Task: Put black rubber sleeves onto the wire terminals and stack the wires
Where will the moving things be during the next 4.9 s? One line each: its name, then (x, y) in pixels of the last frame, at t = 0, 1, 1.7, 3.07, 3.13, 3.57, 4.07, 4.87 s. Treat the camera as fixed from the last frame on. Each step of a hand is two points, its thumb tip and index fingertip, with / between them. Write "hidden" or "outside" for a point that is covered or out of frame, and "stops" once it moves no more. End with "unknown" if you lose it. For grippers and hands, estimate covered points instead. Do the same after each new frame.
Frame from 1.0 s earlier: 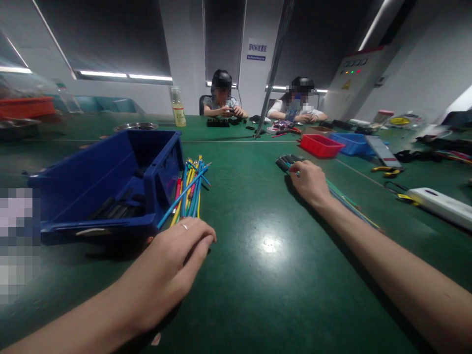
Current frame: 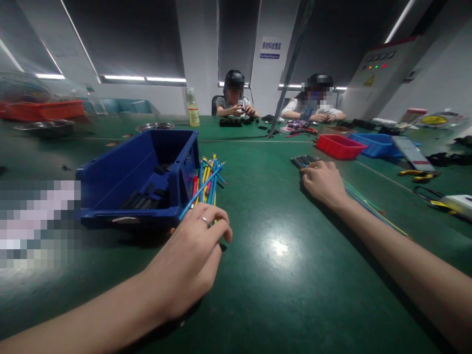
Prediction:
blue wire with ring terminal: hidden (229, 193) (240, 192) (248, 193) (249, 194) (248, 195) (246, 204) (256, 212)
left hand: (218, 240)/(230, 245) (231, 248)/(246, 233) (196, 220)/(218, 207) (174, 198)/(172, 192) (176, 198)/(172, 193) (167, 198)/(177, 196) (165, 197)/(177, 195) (166, 200)/(183, 187)
right hand: (306, 174)/(301, 173) (245, 227)/(223, 215) (253, 215)/(241, 207) (265, 203)/(254, 200) (266, 203)/(255, 201) (260, 204)/(255, 201) (257, 209)/(255, 210) (252, 215)/(247, 212)

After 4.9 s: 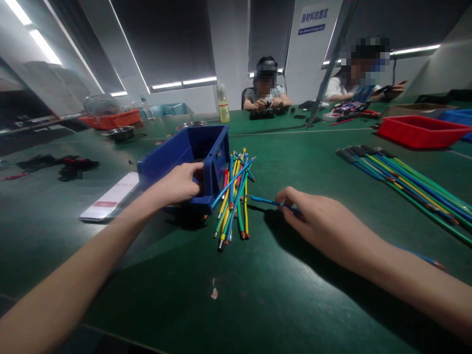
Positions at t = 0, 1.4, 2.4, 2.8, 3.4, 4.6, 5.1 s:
blue wire with ring terminal: (289, 207) (303, 195) (295, 201) (295, 199) (292, 204) (312, 170) (345, 176)
black rubber sleeve: hidden (245, 196) (255, 203) (264, 200) (265, 204) (260, 129) (319, 155)
left hand: (200, 189)/(215, 179) (243, 207)/(249, 187) (248, 216)/(260, 199) (252, 222)/(258, 193) (247, 217)/(257, 199) (214, 163)/(205, 151) (202, 174)/(201, 178)
right hand: (285, 210)/(279, 207) (305, 203)/(301, 196) (296, 206)/(292, 200) (293, 206)/(291, 200) (295, 210)/(292, 205) (310, 179)/(312, 180) (346, 180)/(358, 186)

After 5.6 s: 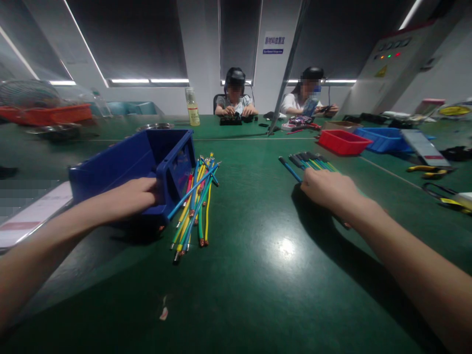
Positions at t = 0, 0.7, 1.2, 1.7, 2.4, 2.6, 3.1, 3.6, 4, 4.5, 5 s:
blue wire with ring terminal: (299, 180) (307, 177) (308, 176) (324, 192) (324, 192) (324, 192) (324, 192) (324, 192) hidden hidden hidden
thin yellow-green wire: (207, 208) (207, 208) (207, 208) (207, 208) (241, 210) (243, 207) (261, 207) (258, 204) (266, 200) (253, 188) (246, 197)
black rubber sleeve: (282, 160) (290, 161) (292, 160) (291, 159) hidden hidden hidden hidden hidden hidden hidden
black rubber sleeve: hidden hidden hidden hidden hidden hidden hidden (212, 219) (210, 213) (201, 206) (206, 208)
right hand: (306, 182)/(308, 184) (313, 183)/(316, 184) (315, 181)/(319, 181) (242, 209)/(237, 199) (235, 226)/(251, 234) (240, 212)/(247, 216) (250, 210)/(252, 209) (263, 206)/(250, 203) (258, 200)/(251, 197) (275, 194)/(245, 188) (266, 197)/(241, 197)

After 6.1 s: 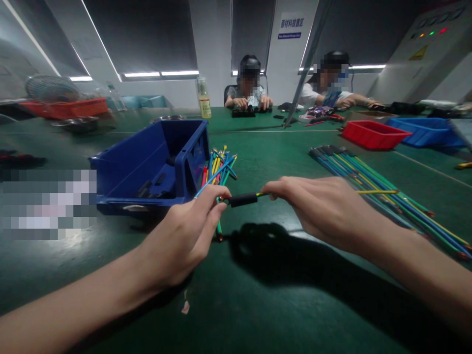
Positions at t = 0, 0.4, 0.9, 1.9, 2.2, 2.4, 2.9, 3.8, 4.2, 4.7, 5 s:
thin yellow-green wire: (269, 194) (273, 194) (278, 192) (313, 175) (312, 175) (314, 175) (325, 169) (342, 181) (357, 191) stops
thick yellow-green wire: (219, 228) (219, 228) (219, 228) (219, 228) (219, 228) (219, 228) (219, 228) (219, 228) (219, 228) (227, 197) (232, 222)
black rubber sleeve: (243, 201) (233, 200) (221, 186) (295, 158) (295, 159) (296, 158) (313, 153) (314, 153) (314, 153) hidden hidden
left hand: (220, 209)/(230, 201) (213, 204)/(214, 207) (198, 190)/(200, 190) (174, 170)/(177, 173) (172, 178)/(184, 190) (169, 178)/(185, 194) (175, 187)/(182, 184) (174, 186)/(183, 187) (171, 152)/(169, 150) (220, 222)/(233, 219) (215, 231)/(223, 229)
right hand: (291, 195)/(267, 194) (284, 200)/(273, 193) (283, 200)/(278, 196) (311, 175)/(318, 181) (312, 175)/(317, 180) (316, 177)/(318, 181) (331, 169)/(329, 172) (332, 165)/(338, 166) (247, 226)/(242, 217) (241, 251)/(240, 250) (239, 288)/(251, 271)

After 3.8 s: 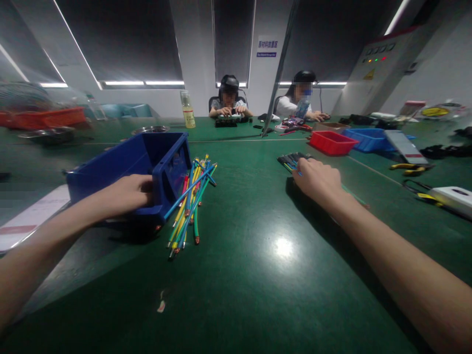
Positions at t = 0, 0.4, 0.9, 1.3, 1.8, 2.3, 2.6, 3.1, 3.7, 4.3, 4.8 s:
thin yellow-green wire: (300, 184) (306, 192) (306, 192) (306, 192) (306, 192) (306, 192) (306, 192) (306, 192) hidden hidden hidden
thick yellow-green wire: (195, 218) (195, 218) (205, 203) (209, 224) (228, 246) (245, 265) (250, 254) (282, 204) (287, 199) (289, 192) (294, 194)
left hand: (155, 195)/(163, 196) (151, 164)/(149, 162) (193, 224)/(204, 221) (193, 235)/(201, 233) (194, 236)/(205, 230) (193, 236)/(204, 231) (192, 236)/(204, 234) (191, 232)/(205, 228) (189, 232)/(210, 218) (196, 223)/(209, 199) (203, 233)/(219, 222)
right hand: (296, 170)/(302, 171) (220, 227)/(217, 220) (214, 250)/(214, 250) (209, 280)/(222, 267) (219, 234)/(229, 240) (217, 249)/(225, 248) (229, 237)/(213, 223) (255, 214)/(234, 212) (240, 202)/(249, 207) (244, 192)/(256, 196) (249, 189)/(261, 196)

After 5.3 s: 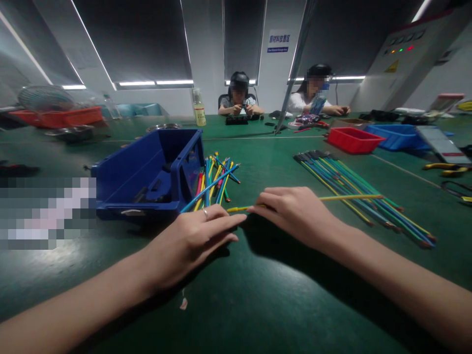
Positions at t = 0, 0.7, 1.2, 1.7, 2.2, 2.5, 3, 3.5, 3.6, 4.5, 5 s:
thick yellow-green wire: (319, 199) (290, 190) (286, 197) (281, 201) (279, 202) (278, 204) (267, 194) (283, 182) (280, 188) (279, 195) (293, 216)
black rubber sleeve: hidden (215, 198) (220, 206) (226, 209) (232, 210) (234, 212) (224, 198) (241, 153) (245, 165) (244, 168) (241, 166)
left hand: (229, 236)/(249, 217) (213, 211)/(225, 189) (216, 219)/(234, 197) (226, 225)/(228, 184) (223, 224)/(228, 207) (225, 228)/(230, 211) (211, 210)/(218, 196) (165, 157)/(149, 122) (156, 148)/(145, 124) (168, 192)/(182, 194) (170, 187)/(184, 182)
right hand: (253, 207)/(265, 211) (264, 194)/(286, 196) (261, 202)/(284, 202) (257, 207)/(278, 204) (258, 207)/(279, 205) (255, 210)/(274, 209) (268, 198)/(268, 198) (272, 184)/(282, 193) (270, 189)/(283, 198) (267, 190)/(279, 201) (266, 197)/(267, 192)

